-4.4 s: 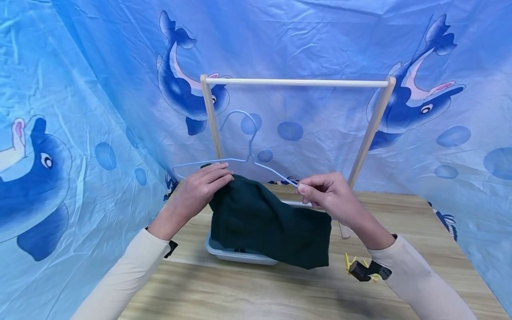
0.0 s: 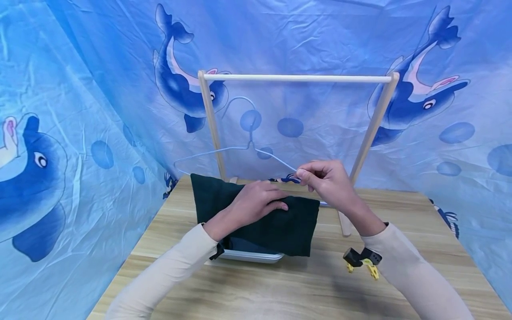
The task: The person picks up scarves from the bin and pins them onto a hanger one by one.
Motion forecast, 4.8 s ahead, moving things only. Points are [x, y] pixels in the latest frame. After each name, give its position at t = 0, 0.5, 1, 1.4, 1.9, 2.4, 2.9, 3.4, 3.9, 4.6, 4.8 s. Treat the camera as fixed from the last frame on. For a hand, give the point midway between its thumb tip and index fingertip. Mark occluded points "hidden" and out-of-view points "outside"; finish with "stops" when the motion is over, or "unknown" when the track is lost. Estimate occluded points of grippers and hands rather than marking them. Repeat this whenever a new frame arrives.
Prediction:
light blue wire hanger: [250, 147] [256, 143] [257, 140] [260, 143] [265, 144] [268, 144] [267, 146] [269, 144] [269, 147] [265, 151] [264, 152]
dark green scarf: [256, 224] [258, 224] [261, 221] [263, 219] [269, 218] [272, 219] [270, 220] [275, 220] stops
left hand: [285, 204] [279, 201] [273, 197] [263, 200] [245, 195] [232, 193] [227, 198] [233, 198] [229, 196] [205, 171] [205, 168]
right hand: [294, 175] [297, 172] [300, 167] [301, 169] [308, 167] [312, 166] [311, 167] [312, 167] [310, 170] stops

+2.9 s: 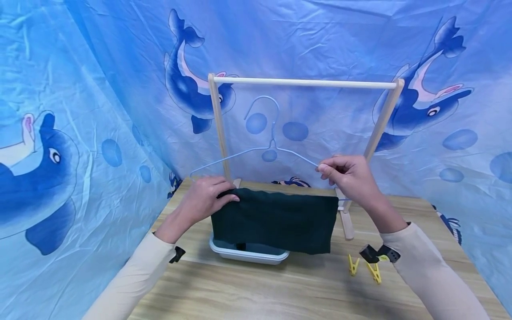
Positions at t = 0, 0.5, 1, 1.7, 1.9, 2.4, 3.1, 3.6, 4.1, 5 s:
dark green scarf: [274, 220] [278, 220] [277, 222] [277, 223] [276, 224] [277, 223] [277, 221] [276, 220] [275, 217] [273, 209]
left hand: [232, 197] [238, 197] [234, 195] [212, 170] [212, 167] [217, 169] [213, 168] [212, 166] [210, 165] [204, 157]
right hand: [315, 169] [316, 169] [315, 172] [314, 173] [313, 174] [313, 174] [316, 170] [314, 172] [319, 172] [379, 199]

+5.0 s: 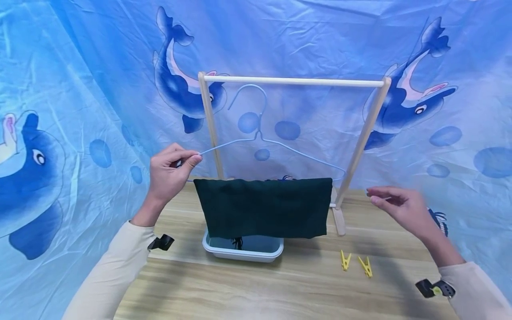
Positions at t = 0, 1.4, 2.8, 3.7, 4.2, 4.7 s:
yellow clothespin: [366, 266] [366, 266] [356, 225] [329, 190] [297, 176] [256, 170]
right hand: [368, 197] [357, 260] [352, 225] [332, 190] [298, 175] [255, 169]

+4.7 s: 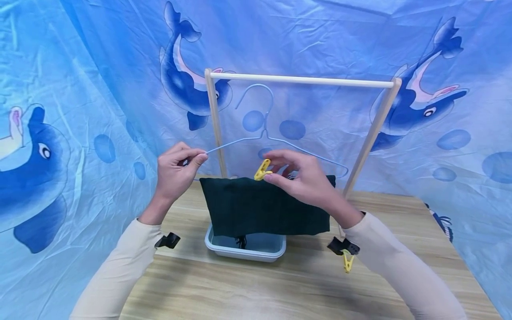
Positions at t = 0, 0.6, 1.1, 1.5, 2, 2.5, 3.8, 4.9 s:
yellow clothespin: [262, 170] [228, 171] [219, 171] [216, 174] stops
right hand: [260, 168] [225, 168] [213, 166] [210, 167] [204, 168] [215, 167] [322, 193] [343, 251]

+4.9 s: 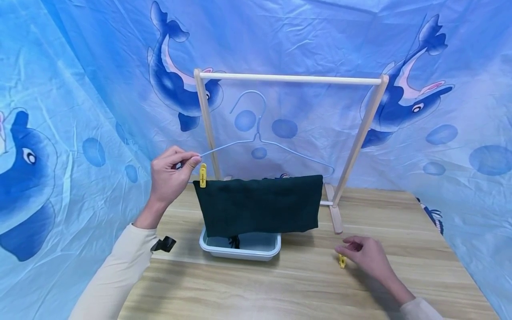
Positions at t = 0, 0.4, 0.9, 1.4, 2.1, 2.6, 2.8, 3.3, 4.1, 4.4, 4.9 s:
yellow clothespin: [342, 260] [341, 260] [342, 260] [345, 257] [347, 234] [352, 206] [349, 196] [339, 181] [322, 176] [320, 179] [317, 181]
right hand: [336, 248] [337, 252] [333, 253] [334, 253] [342, 230] [348, 204] [347, 194] [342, 179] [326, 176] [323, 178] [320, 179]

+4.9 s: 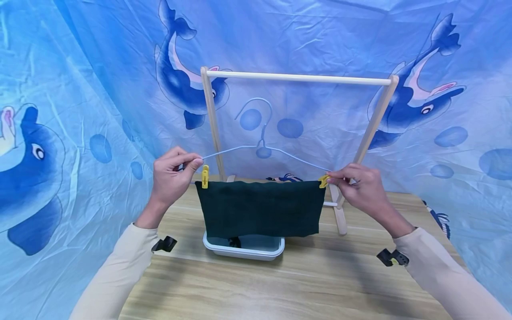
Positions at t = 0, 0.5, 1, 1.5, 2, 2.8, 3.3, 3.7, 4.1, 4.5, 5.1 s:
light blue wire hanger: [262, 145] [263, 149] [262, 149] [261, 147] [260, 148] [262, 147] [262, 147] [262, 146] [262, 146] [263, 145] [275, 138]
dark green scarf: [261, 209] [259, 213] [259, 211] [260, 211] [260, 212] [261, 211] [262, 212] [262, 212] [263, 213] [263, 213] [274, 211]
yellow clothespin: [205, 177] [205, 179] [205, 179] [205, 179] [205, 180] [206, 179] [207, 179] [206, 180] [207, 180] [207, 179] [216, 173]
yellow clothespin: [324, 181] [321, 184] [320, 179] [321, 178] [322, 182] [324, 181] [324, 183] [323, 182] [325, 184] [325, 184] [339, 183]
left hand: [196, 161] [197, 163] [196, 165] [197, 165] [197, 163] [198, 163] [199, 163] [199, 163] [201, 163] [203, 162] [204, 154]
right hand: [326, 179] [322, 181] [318, 180] [318, 179] [327, 168] [304, 150] [293, 161] [296, 162] [297, 162] [298, 160] [311, 156]

